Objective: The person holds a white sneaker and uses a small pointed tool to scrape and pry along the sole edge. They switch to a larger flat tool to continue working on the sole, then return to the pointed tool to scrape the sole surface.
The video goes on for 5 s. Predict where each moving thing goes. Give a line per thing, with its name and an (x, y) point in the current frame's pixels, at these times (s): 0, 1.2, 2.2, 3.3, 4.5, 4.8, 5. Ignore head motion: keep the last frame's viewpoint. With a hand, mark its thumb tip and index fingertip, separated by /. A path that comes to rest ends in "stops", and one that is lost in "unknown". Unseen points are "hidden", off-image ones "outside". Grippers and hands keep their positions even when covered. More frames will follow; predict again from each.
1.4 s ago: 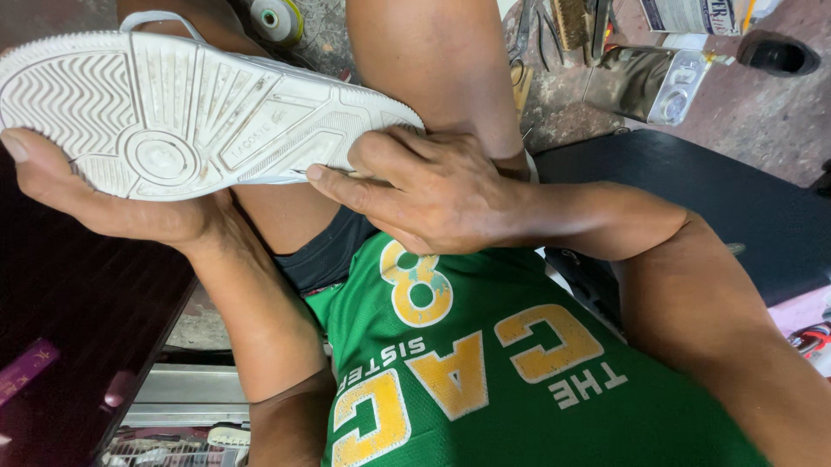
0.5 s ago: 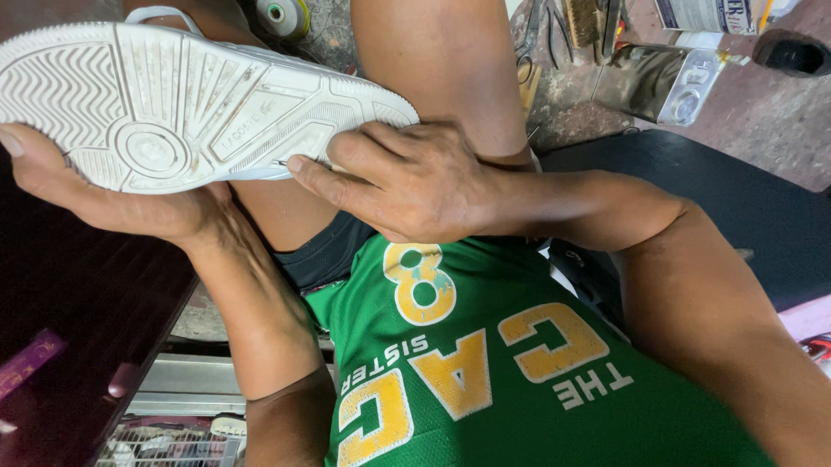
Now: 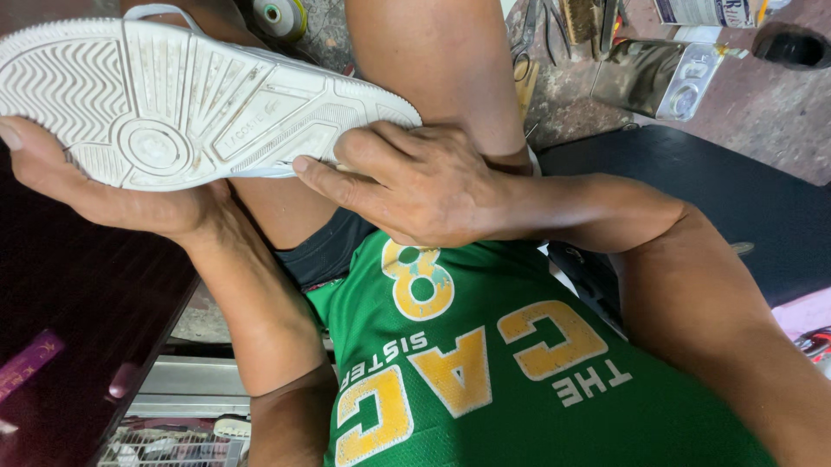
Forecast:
small pointed tool with wooden handle: (338, 166) (340, 162) (339, 173) (340, 161) (327, 168) (318, 166) (340, 162)
left hand: (42, 165)/(40, 104) (62, 159)/(18, 99) (43, 169)/(40, 99) (75, 167)/(41, 109) (121, 157)/(21, 140) (70, 161)/(60, 90) (57, 155)/(69, 78)
right hand: (359, 199)/(302, 164) (363, 196)/(301, 160) (367, 208)/(305, 168) (356, 192)/(308, 163) (350, 200)/(290, 169) (343, 197)/(283, 165) (367, 198)/(301, 165)

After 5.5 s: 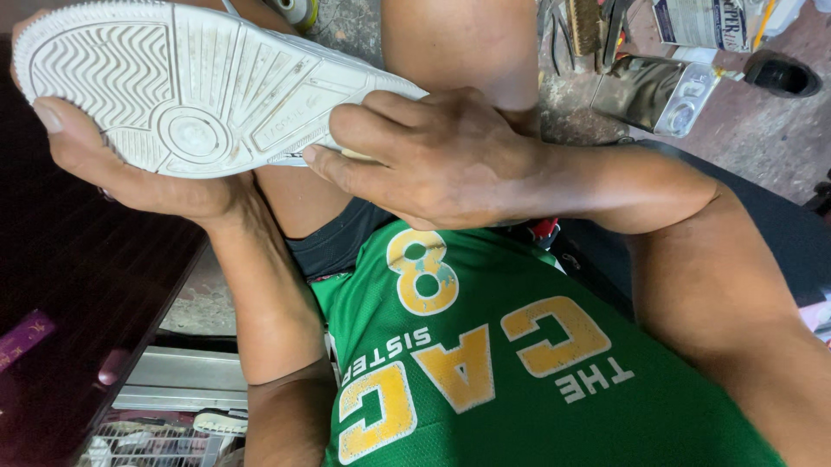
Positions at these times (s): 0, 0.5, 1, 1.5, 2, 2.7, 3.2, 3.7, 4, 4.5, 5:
white sneaker: (223, 91) (231, 88) (263, 50) (243, 43) (236, 54) (230, 60) (227, 72) (232, 64) (231, 67) (254, 65) (249, 82)
small pointed tool with wooden handle: (351, 154) (336, 149) (400, 78) (371, 130) (355, 145) (334, 141) (340, 143) (340, 140) (331, 140) (342, 147) (385, 141)
left hand: (103, 140)/(50, 91) (109, 120)/(66, 80) outside (47, 6)/outside (39, 25)/outside (41, 32)/outside (45, 47)/outside (83, 48)/outside (51, 74)/outside (69, 45)/outside (87, 57)/outside
right hand: (372, 191)/(315, 150) (355, 180)/(299, 150) (393, 91)/(365, 59) (362, 133)/(326, 95) (342, 147)/(303, 116) (348, 163)/(302, 132) (352, 179)/(298, 137) (351, 180)/(290, 129) (341, 175)/(290, 133) (346, 157)/(299, 132) (361, 148)/(320, 118)

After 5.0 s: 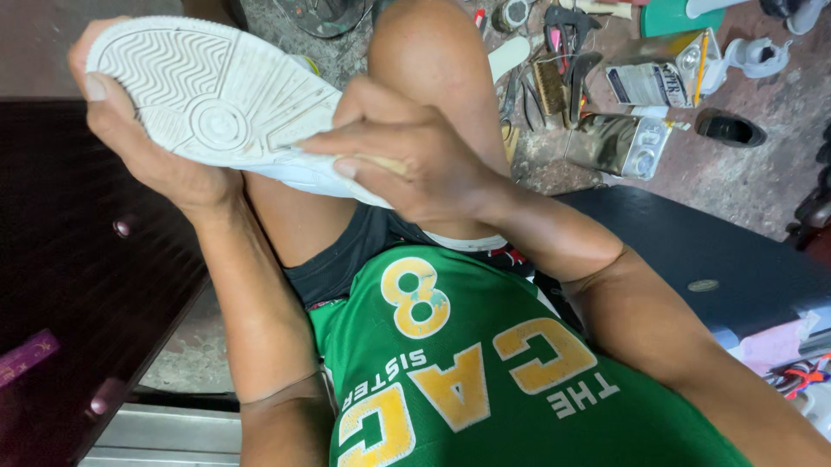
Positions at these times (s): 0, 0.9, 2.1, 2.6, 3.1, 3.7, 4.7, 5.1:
white sneaker: (249, 114) (228, 120) (221, 131) (231, 118) (225, 117) (272, 84) stops
small pointed tool with wooden handle: (366, 160) (392, 140) (386, 180) (377, 175) (400, 165) (389, 175) (383, 181) (405, 188)
small dark tool cap: hidden hidden hidden hidden hidden (225, 161) (301, 158) (276, 153)
left hand: (116, 89)/(157, 42) (54, 125)/(94, 63) (76, 142)/(117, 80) (166, 133)/(103, 111) (159, 124)/(67, 104) (202, 172)/(170, 134) (281, 157)/(304, 141) (327, 179)/(342, 173)
right hand: (345, 167)/(311, 140) (381, 157)/(362, 121) (389, 207)/(354, 170) (381, 202)/(344, 166) (392, 178)/(372, 139) (379, 193)/(362, 152) (379, 199)/(361, 159) (396, 197)/(371, 172)

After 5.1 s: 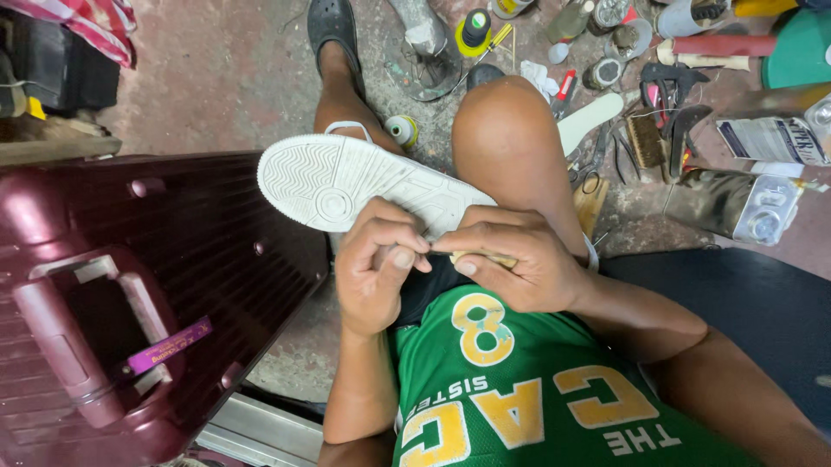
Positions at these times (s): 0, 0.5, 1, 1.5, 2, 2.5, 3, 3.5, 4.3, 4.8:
white sneaker: (374, 185) (374, 185) (374, 185) (374, 185) (374, 185) (348, 170) (326, 168) (315, 182) (300, 201) (316, 215)
small pointed tool with wooden handle: (467, 257) (439, 257) (418, 249) (419, 258) (418, 245) (555, 125) (549, 174) hidden hidden hidden
large flat metal knife: (679, 137) (679, 137) (679, 137) (679, 137) (679, 137) (679, 137) (679, 137) (679, 137) (657, 138) (595, 154)
small dark tool cap: (369, 226) (348, 221) (376, 236) (428, 177) (474, 124) (517, 76) (567, 151) hidden hidden hidden
left hand: (404, 248)/(416, 241) (320, 207)/(351, 208) (353, 216)/(374, 205) (365, 237)/(369, 225) (385, 229)/(380, 223) (290, 186)/(291, 163) (239, 136)/(256, 112) unknown
right hand: (460, 263)/(440, 242) (443, 263)/(422, 238) (428, 261)/(408, 235) (429, 276)/(407, 243) (431, 266)/(417, 236) (558, 140)/(556, 113) (564, 158)/(564, 151) (628, 137)/(658, 137) (625, 155)/(638, 159) (622, 150)/(601, 163)

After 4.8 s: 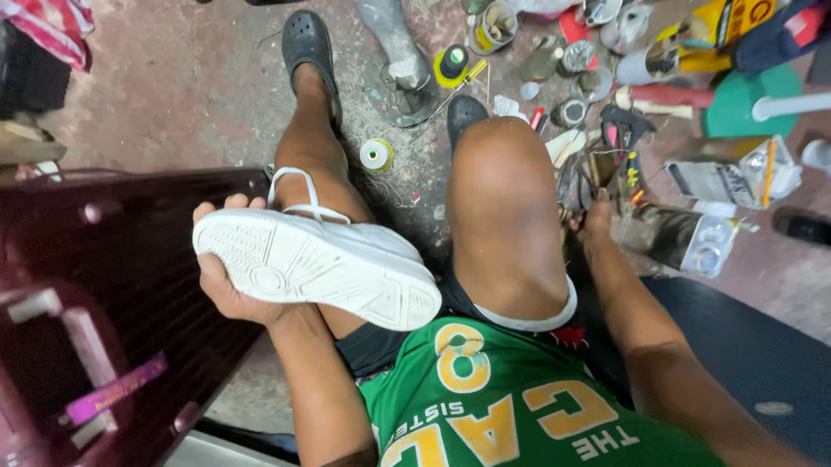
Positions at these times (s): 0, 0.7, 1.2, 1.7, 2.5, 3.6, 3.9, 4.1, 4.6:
white sneaker: (316, 266) (309, 280) (311, 273) (307, 253) (295, 246) (296, 264) stops
large flat metal knife: (587, 188) (689, 185) (686, 356) outside (402, 420) (393, 407) (391, 407) (392, 407) (385, 404)
left hand: (199, 260)/(207, 204) (202, 282)/(210, 237) (204, 266)/(222, 218) (202, 249)/(216, 200) (197, 255)/(213, 199) (220, 275)/(212, 243) (216, 278)/(212, 244) (198, 280)/(207, 233) (214, 280)/(210, 243)
right hand: (607, 177)/(587, 189) (700, 140)/(694, 135) outside/(798, 189) (670, 436)/(574, 413) outside/(374, 442) (358, 439)/(353, 439) (354, 438)/(354, 436) (359, 437)/(360, 437) (355, 428)/(360, 427)

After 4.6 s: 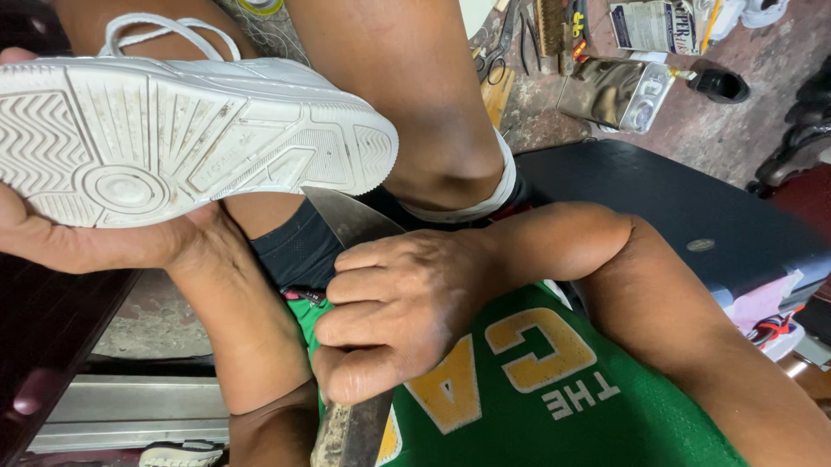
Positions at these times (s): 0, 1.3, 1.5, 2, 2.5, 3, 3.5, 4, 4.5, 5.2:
white sneaker: (182, 140) (176, 143) (178, 139) (165, 128) (136, 124) (137, 125) (136, 126) (135, 111) (133, 106) (146, 124)
large flat metal knife: (370, 322) (374, 337) (360, 335) (416, 297) (443, 224) (418, 237) (399, 263) (393, 235) (368, 249) (410, 311)
left hand: (24, 174)/outside (29, 169)/(12, 110) (6, 175)/(18, 98) outside/(12, 91) outside outside outside outside/(3, 85) outside outside/(11, 101)
right hand: (328, 359)/(339, 357) (340, 379)/(340, 383) (328, 374)/(328, 384) (368, 356)/(375, 313) (487, 257)/(425, 252) (427, 284)/(402, 260) (359, 308)/(387, 272) (344, 275)/(386, 257) (326, 298)/(369, 256) (363, 394)/(391, 316)

